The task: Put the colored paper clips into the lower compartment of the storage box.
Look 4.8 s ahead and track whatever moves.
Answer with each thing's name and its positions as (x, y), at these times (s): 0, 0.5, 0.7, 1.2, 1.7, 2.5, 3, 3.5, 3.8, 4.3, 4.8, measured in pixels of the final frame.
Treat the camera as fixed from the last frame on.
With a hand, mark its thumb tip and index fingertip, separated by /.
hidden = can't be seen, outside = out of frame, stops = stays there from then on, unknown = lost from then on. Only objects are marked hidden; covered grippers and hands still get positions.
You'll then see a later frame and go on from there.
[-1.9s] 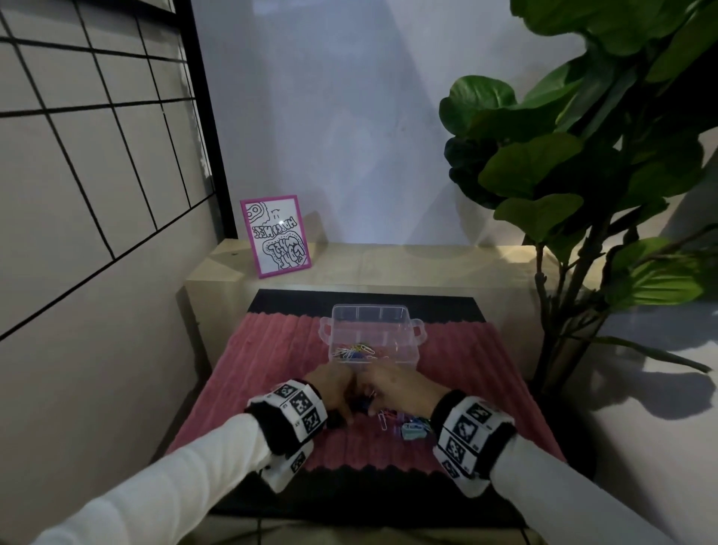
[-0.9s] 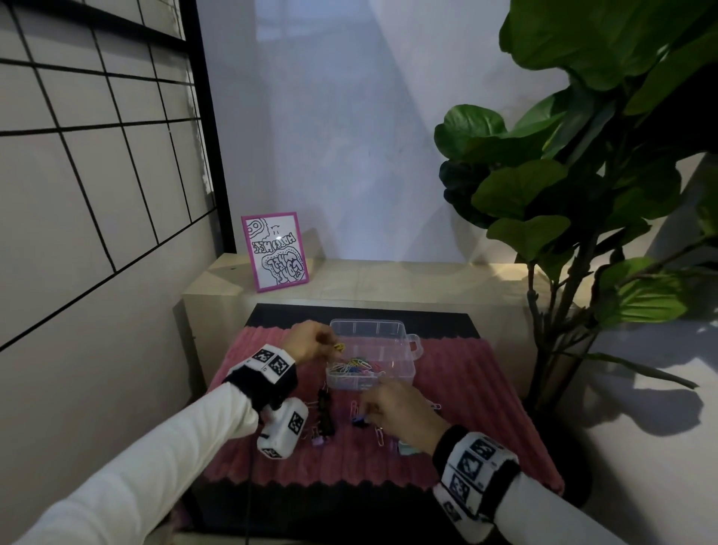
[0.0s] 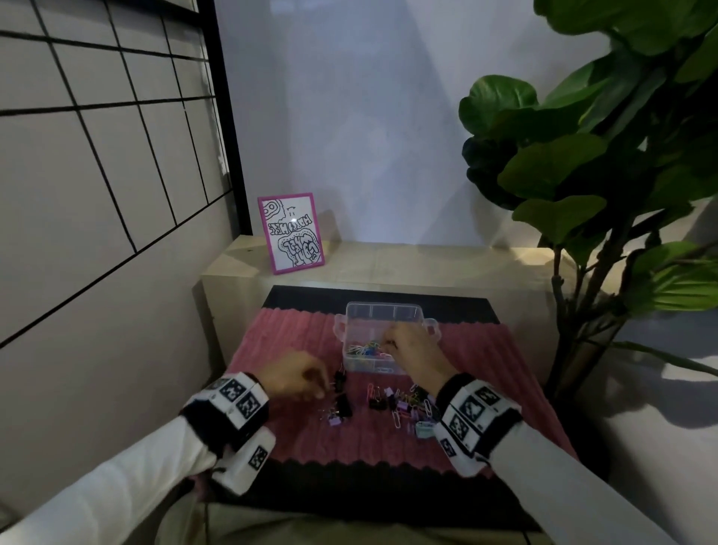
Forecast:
large black binder clip: (342, 407) (336, 403) (324, 389) (316, 387) (312, 392) hidden hidden hidden hidden hidden hidden
left hand: (320, 392)/(327, 387) (332, 423)/(346, 395) (327, 408)/(325, 383) (320, 392)/(323, 376) (316, 366)/(326, 360) (394, 386)/(395, 388) (397, 382)/(414, 382) (384, 367)/(389, 365) (363, 334)/(368, 329) (375, 361)/(385, 359) (347, 384)/(359, 383)
right hand: (382, 343)/(382, 350) (373, 403)/(358, 386) (378, 403)/(371, 395) (334, 421)/(339, 401) (401, 353)/(396, 351) (424, 365)/(423, 369) (429, 370)/(427, 367) (424, 362)/(422, 364) (399, 336)/(399, 337) (404, 359)/(394, 357) (434, 387)/(425, 378)

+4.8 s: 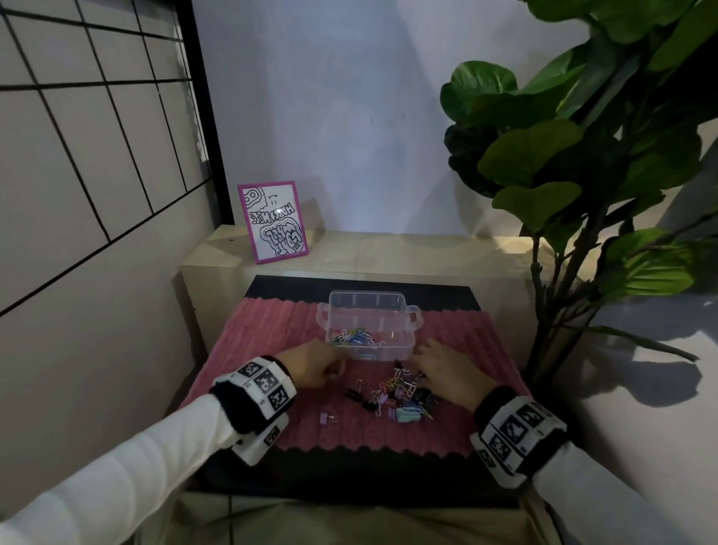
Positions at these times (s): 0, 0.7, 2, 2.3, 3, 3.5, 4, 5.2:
small bunch of paper clips: hidden hidden hidden hidden hidden (428, 351) (398, 319) hidden
left hand: (329, 371)/(342, 371) (347, 386)/(350, 375) (355, 333)/(361, 340) (330, 336)/(333, 333) (349, 303)/(347, 308) (346, 311)/(360, 305) (366, 368)/(381, 371) (390, 389)/(380, 376)
right hand: (416, 372)/(407, 365) (391, 387)/(389, 380) (393, 347)/(398, 346) (415, 338)/(407, 335) (421, 381)/(428, 374) (424, 350)/(422, 349) (397, 315)/(394, 317) (421, 375)/(421, 369)

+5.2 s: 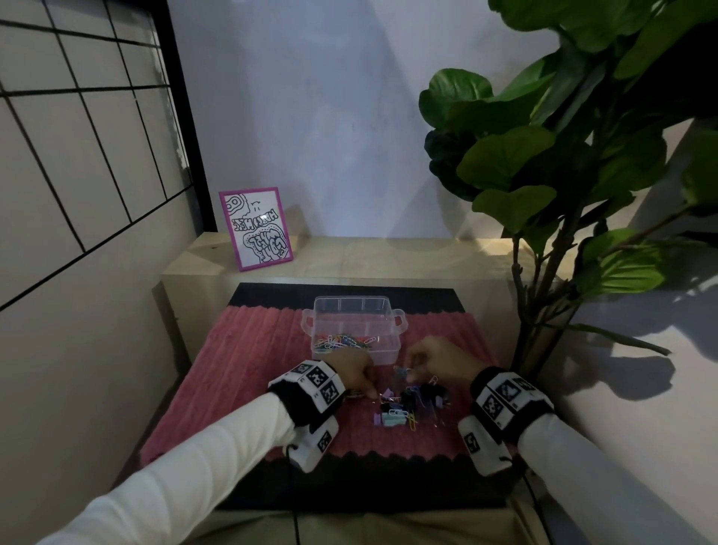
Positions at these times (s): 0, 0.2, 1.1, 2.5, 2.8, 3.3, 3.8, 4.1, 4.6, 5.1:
white paper clip: hidden hidden hidden hidden hidden hidden (373, 436) (373, 436) (373, 436) (349, 401)
blue-green paper clip: (401, 372) (404, 359) (337, 328) hidden hidden hidden hidden hidden hidden hidden
left hand: (376, 394)/(366, 381) (393, 377)/(396, 352) (322, 304)/(346, 321) (344, 366)/(348, 364) (350, 392)/(359, 387) (352, 380)/(365, 367) (345, 382)/(351, 378) (331, 355)/(337, 352) (335, 317)/(347, 317) (387, 449)/(385, 404)
right hand: (407, 379)/(406, 372) (411, 368)/(409, 360) (381, 322)/(370, 324) (410, 395)/(411, 383) (420, 384)/(415, 382) (418, 354)/(417, 351) (402, 357)/(396, 354) (370, 332)/(360, 326) (434, 381)/(424, 390) (411, 421)/(388, 400)

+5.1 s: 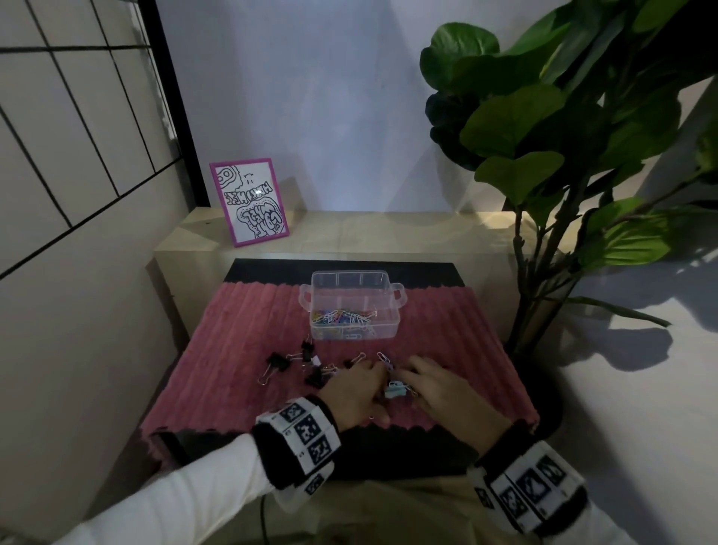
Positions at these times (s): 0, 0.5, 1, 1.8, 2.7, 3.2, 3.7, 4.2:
white paper clip: (348, 375) (324, 342) hidden hidden hidden hidden hidden hidden
left hand: (387, 420)/(384, 377) (326, 352)/(330, 341) (340, 368)/(346, 364) (402, 354)/(396, 350) (345, 289)/(351, 288) (354, 305)/(367, 306) (385, 339)/(393, 335) (375, 353)/(376, 346)
right hand: (410, 394)/(388, 373) (413, 388)/(413, 386) (427, 339)/(428, 341) (403, 381)/(411, 358) (401, 314)/(397, 318) (410, 307)/(395, 306) (427, 375)/(420, 361) (417, 377)/(413, 371)

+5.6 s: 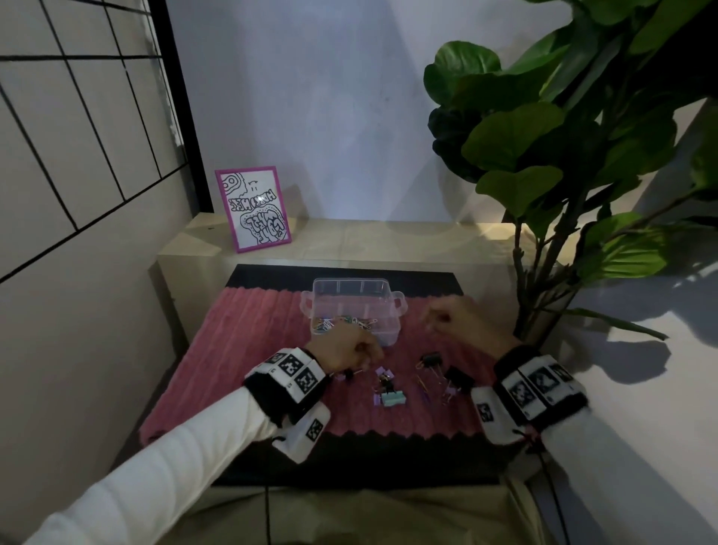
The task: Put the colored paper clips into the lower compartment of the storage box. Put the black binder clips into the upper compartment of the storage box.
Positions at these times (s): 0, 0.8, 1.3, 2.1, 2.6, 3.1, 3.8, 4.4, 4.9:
bunch of yellow and purple paper clips: hidden hidden (332, 345) (301, 377) (277, 401) (278, 408) (305, 409) (277, 390) (358, 402)
left hand: (360, 352)/(378, 355) (410, 361)/(407, 352) (333, 355)/(345, 346) (286, 372)/(296, 360) (289, 376)/(302, 373) (284, 395)/(305, 376) (314, 395)/(337, 378) (280, 379)/(296, 358) (362, 374)/(373, 372)
right hand: (429, 324)/(420, 325) (439, 349)/(432, 340) (439, 388)/(427, 390) (409, 373)/(408, 367) (307, 374)/(298, 360) (413, 386)/(399, 373) (380, 379)/(380, 381) (416, 399)/(411, 381) (355, 385)/(356, 381)

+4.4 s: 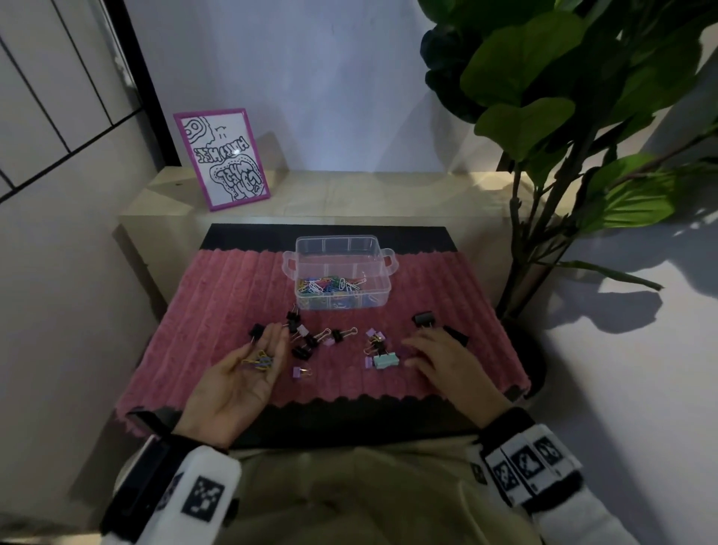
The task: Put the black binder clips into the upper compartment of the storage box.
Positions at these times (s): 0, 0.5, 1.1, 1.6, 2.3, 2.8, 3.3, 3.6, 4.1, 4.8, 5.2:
large black binder clip: (457, 335) (457, 335) (443, 327) (439, 305) (414, 332) (414, 332) (414, 332) (414, 332) (414, 332) (414, 332) (413, 322)
black binder clip: (423, 319) (423, 319) (426, 301) (429, 286) (401, 312) (401, 312) (401, 312) (401, 312) (401, 312) (401, 312) hidden
bunch of yellow and purple paper clips: (259, 361) (347, 370) (265, 342) (258, 347) (259, 349) (206, 361) (181, 342) (207, 322) (243, 256) (314, 250) (317, 245)
left hand: (260, 351)/(279, 325) (351, 341)/(363, 337) (270, 326)/(277, 307) (256, 338)/(266, 311) (265, 332)/(289, 310) (208, 344)/(238, 321) (214, 327)/(198, 334) (227, 316)/(219, 318) (248, 251)/(254, 243) (307, 256)/(326, 251) (309, 249)/(329, 244)
right hand: (408, 360)/(402, 343) (344, 352)/(345, 347) (443, 350)/(431, 331) (423, 301)/(421, 283) (439, 339)/(432, 333) (320, 388)/(322, 379) (345, 261)/(335, 263) (277, 370)/(263, 331) (333, 339)/(321, 333) (418, 321)/(410, 301) (401, 341)/(401, 313)

